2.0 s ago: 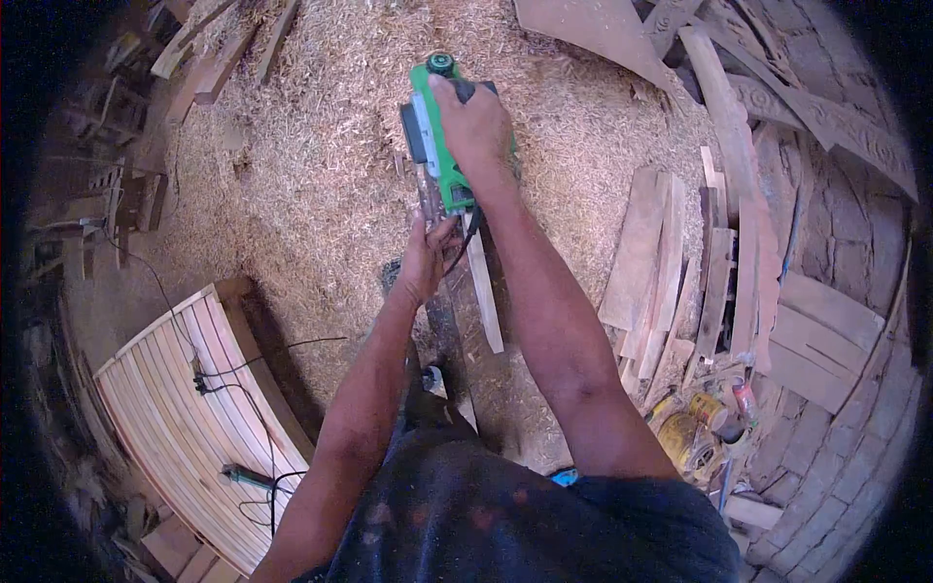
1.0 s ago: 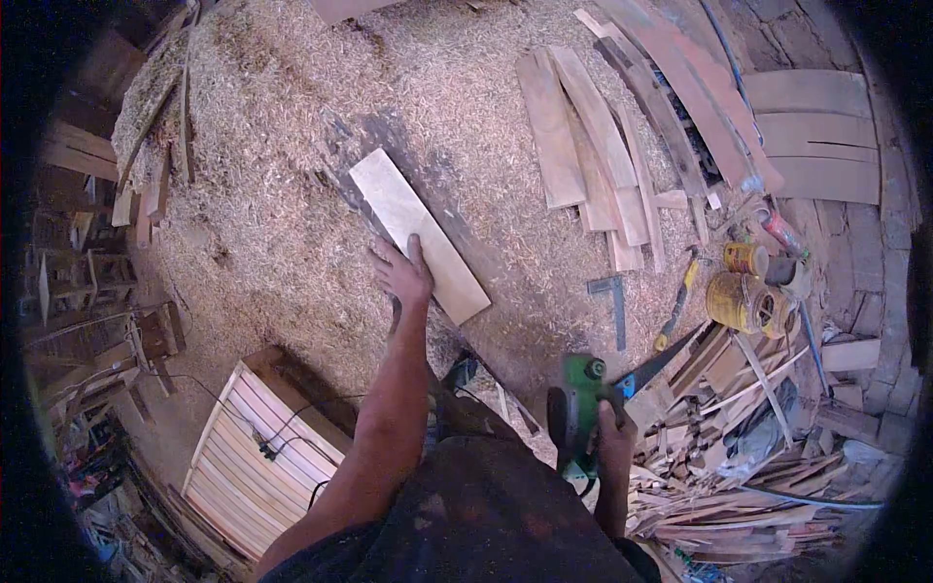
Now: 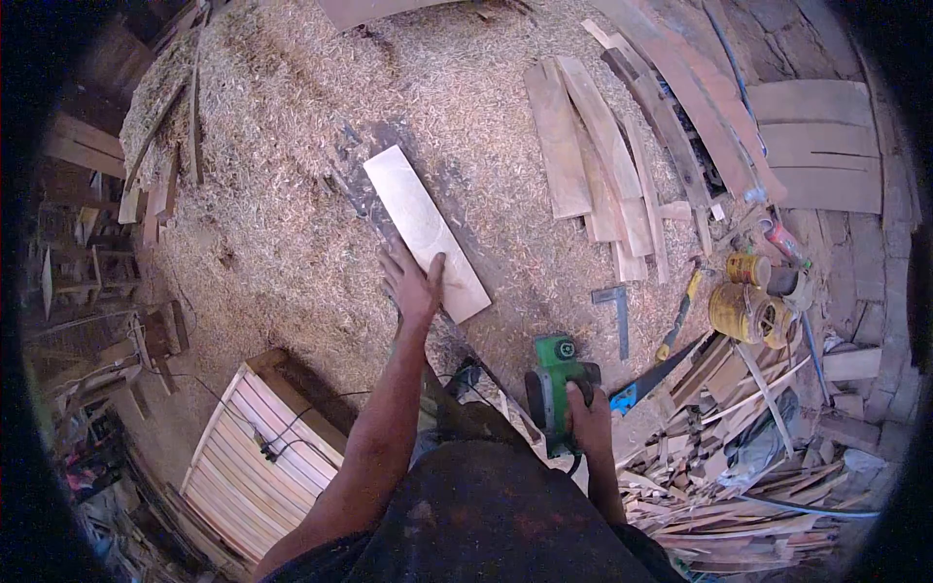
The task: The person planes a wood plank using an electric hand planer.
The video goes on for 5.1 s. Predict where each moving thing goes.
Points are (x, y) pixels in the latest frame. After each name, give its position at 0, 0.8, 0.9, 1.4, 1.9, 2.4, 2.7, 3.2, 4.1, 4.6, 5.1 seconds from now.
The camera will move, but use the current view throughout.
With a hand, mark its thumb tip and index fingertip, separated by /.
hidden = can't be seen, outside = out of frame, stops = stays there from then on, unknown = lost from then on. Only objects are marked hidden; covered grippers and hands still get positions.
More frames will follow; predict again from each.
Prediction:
green electric hand planer: (561, 394) (561, 395) (562, 396) (563, 401) (562, 397) (557, 393) (551, 385) (485, 292) (419, 198) (375, 148) (462, 272)
short pale wood plank: (426, 233) (430, 244) (447, 253) (444, 276) (442, 247) (430, 249) (421, 223) (416, 218) (412, 213) (421, 226) (413, 208)
left hand: (440, 257)/(393, 239) (423, 265)/(445, 218) (447, 281)/(448, 225) (416, 245)/(441, 260) (421, 215)/(439, 227) (457, 240)/(390, 247) (446, 211)/(380, 220) (398, 186)/(351, 204) (360, 189)/(372, 190) (355, 191)/(374, 185) (390, 189)/(364, 193)
right hand: (571, 387)/(571, 394) (565, 386)/(572, 392) (565, 388)/(573, 391) (566, 389)/(572, 391) (563, 390)/(570, 391) (561, 391)/(568, 391) (554, 385)/(565, 380) (486, 313)/(508, 306) (408, 205)/(434, 207) (358, 135)/(388, 137) (458, 288)/(478, 284)

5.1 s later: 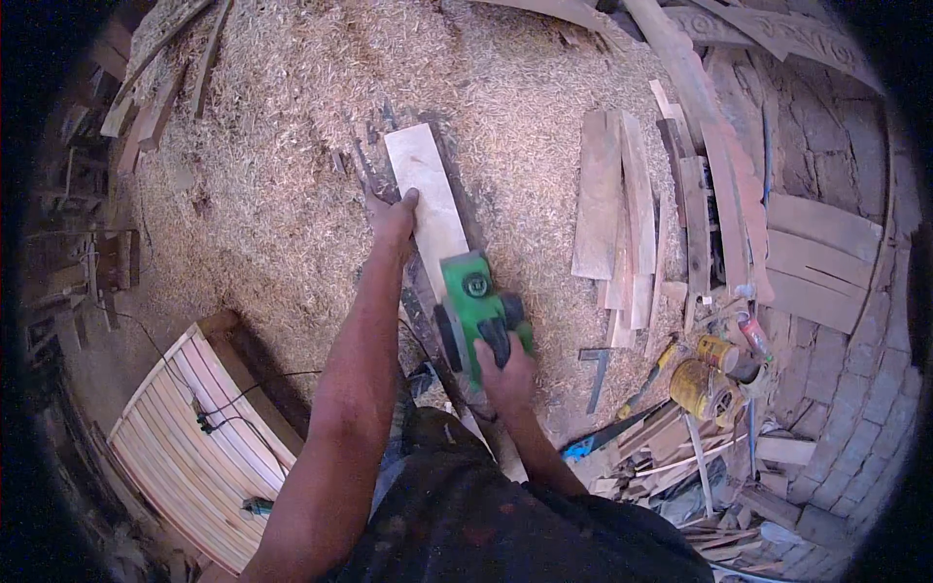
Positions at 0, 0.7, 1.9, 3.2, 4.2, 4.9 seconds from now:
green electric hand planer: (481, 316) (452, 218) (479, 313) (395, 146) (478, 239) (431, 141)
short pale wood plank: (433, 222) (428, 220) (437, 217) (434, 236) (433, 217) (448, 235)
left hand: (416, 195)/(383, 187) (375, 181)/(401, 176) (414, 192)/(375, 189) (360, 184)/(398, 171) (411, 196)/(375, 189) (402, 186)/(377, 184)
right hand: (475, 334)/(493, 330) (442, 219)/(468, 229) (472, 328)/(491, 319) (375, 121)/(410, 130) (474, 248)/(496, 250) (420, 119)/(444, 128)

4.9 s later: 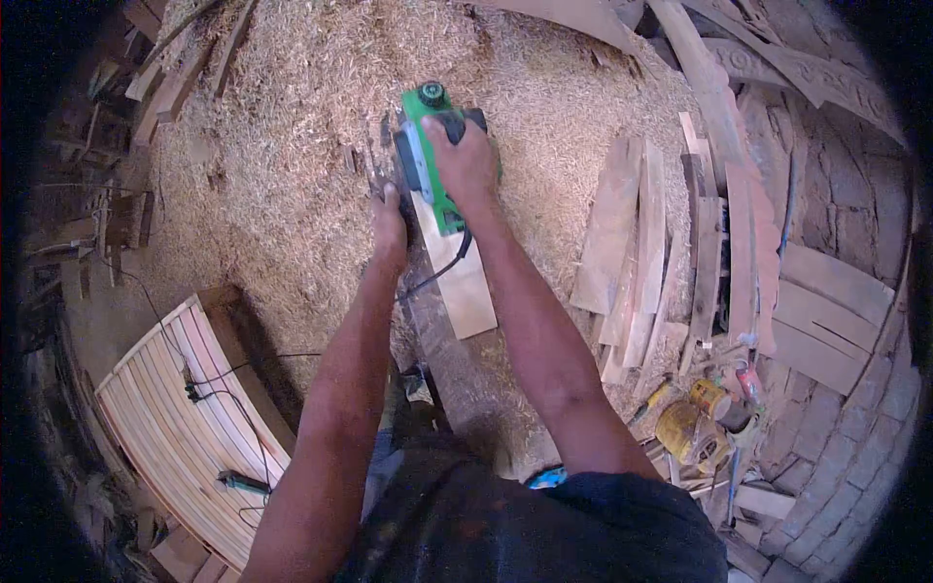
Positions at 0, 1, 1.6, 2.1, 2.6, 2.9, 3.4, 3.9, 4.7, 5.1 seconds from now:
green electric hand planer: (439, 153) (443, 241) (410, 149) (497, 320) (482, 240) (456, 148) (513, 294) (537, 483) stops
short pale wood plank: (449, 248) (438, 224) (440, 248) (443, 222) (435, 225) (441, 242) (445, 220) (470, 238) (574, 136) (574, 136)
tan wood plank: (606, 226) (606, 226) (606, 226) (606, 226) (606, 226) (606, 226) (606, 226) (606, 226) (593, 223) (500, 264)
left hand: (409, 192)/(385, 186) (383, 183)/(402, 181) (369, 187)/(402, 176) (420, 201)/(382, 189) (415, 197)/(384, 191) (398, 193)/(377, 192) (440, 210)/(380, 190) (520, 238)/(480, 198) (595, 207)/(597, 196) (505, 241)/(487, 225)
right hand: (428, 130)/(454, 140) (433, 257)/(461, 261) (388, 126)/(418, 136) (491, 337)/(511, 328) (474, 250)/(496, 257) (440, 133)/(462, 147) (511, 294)/(527, 286) (557, 483)/(554, 481) (570, 475)/(556, 478) (564, 480)/(551, 478)

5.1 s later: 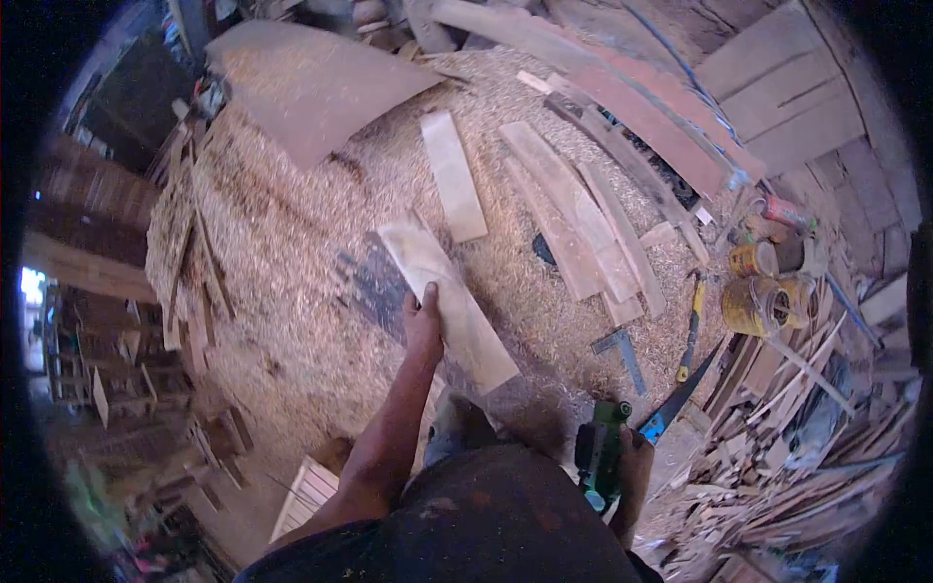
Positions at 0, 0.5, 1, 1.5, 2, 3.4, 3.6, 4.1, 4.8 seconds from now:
green electric hand planer: (604, 452) (595, 462) (580, 457) (509, 401) (452, 396) (393, 313) (474, 378) (442, 350) (385, 309)
tan wood plank: (448, 303) (429, 340) (410, 323) (419, 316) (412, 309) (408, 310) (421, 309) (419, 309) (407, 308)
left hand: (434, 288)/(426, 285) (453, 330)/(411, 317) (430, 307)/(386, 299) (407, 300)/(367, 314) (406, 298)/(370, 300) (367, 313)/(368, 308) (386, 296)/(360, 310) (387, 294)/(364, 297) (347, 314)/(371, 292)
right hand: (625, 429)/(620, 434) (595, 430)/(595, 424) (588, 438)/(588, 422) (515, 419)/(529, 407) (453, 399)/(468, 375) (382, 310)/(408, 300) (472, 394)/(495, 376) (441, 367)/(464, 358) (375, 314)/(402, 302)

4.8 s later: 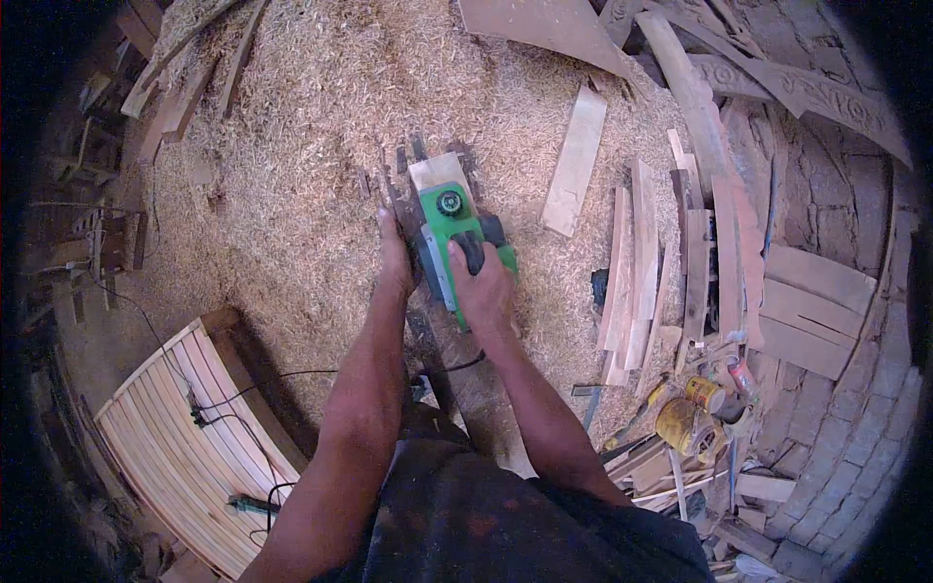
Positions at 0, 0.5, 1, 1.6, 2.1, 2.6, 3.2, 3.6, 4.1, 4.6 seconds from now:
green electric hand planer: (458, 248) (438, 215) (419, 177) (532, 364) (515, 294) (474, 196) (478, 216) (530, 331) (493, 224) (469, 184)
left hand: (382, 209)/(419, 203) (380, 211)/(417, 203) (379, 213)/(414, 202) (437, 223)/(404, 206) (434, 221)/(400, 209) (421, 219)/(388, 210) (421, 213)/(387, 209) (436, 218)/(385, 211) (424, 212)/(384, 212) (412, 212)/(385, 209)
right hand: (449, 248)/(475, 251) (426, 205)/(454, 215) (400, 153)/(428, 163) (530, 380)/(541, 374) (510, 304)/(521, 305) (463, 174)/(483, 187) (472, 196)/(488, 201) (533, 351)/(547, 348) (486, 218)/(502, 228) (464, 162)/(481, 171)

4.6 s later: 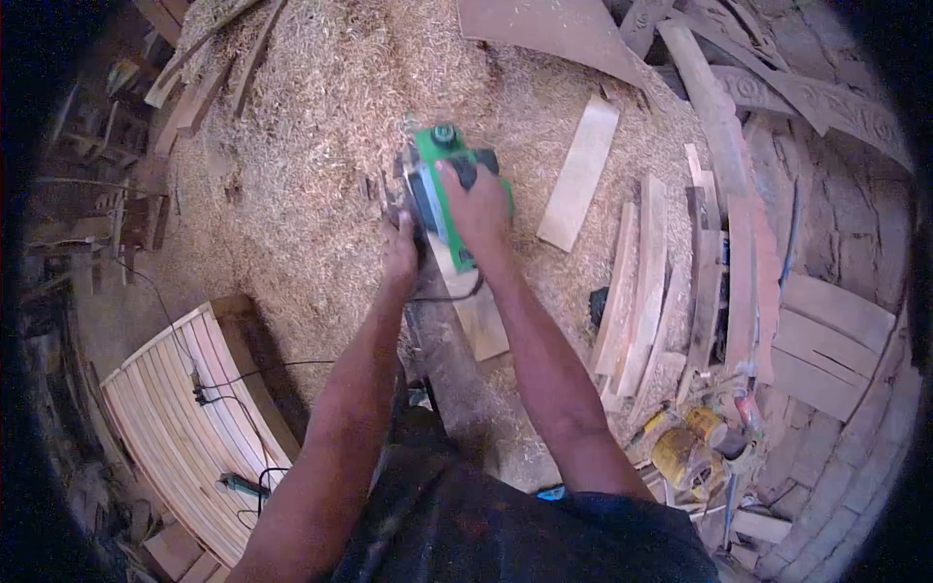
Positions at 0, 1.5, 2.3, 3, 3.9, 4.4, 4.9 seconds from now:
green electric hand planer: (452, 192) (450, 170) (492, 322) (444, 223) (527, 348) (507, 283) (460, 184)
tan wood plank: (459, 268) (459, 267) (456, 250) (453, 254) (461, 253) (456, 248) (462, 266)
left hand: (407, 217)/(385, 213) (407, 218)/(388, 214) (435, 226)/(385, 218) (385, 213)/(412, 212) (434, 224)/(384, 216) (435, 224)/(383, 216) (415, 216)/(381, 218)
right hand: (444, 169)/(467, 179) (435, 142)/(458, 155) (486, 345)/(507, 343) (428, 217)/(457, 223) (525, 366)/(541, 356) (502, 295)/(520, 298) (444, 163)/(469, 177)

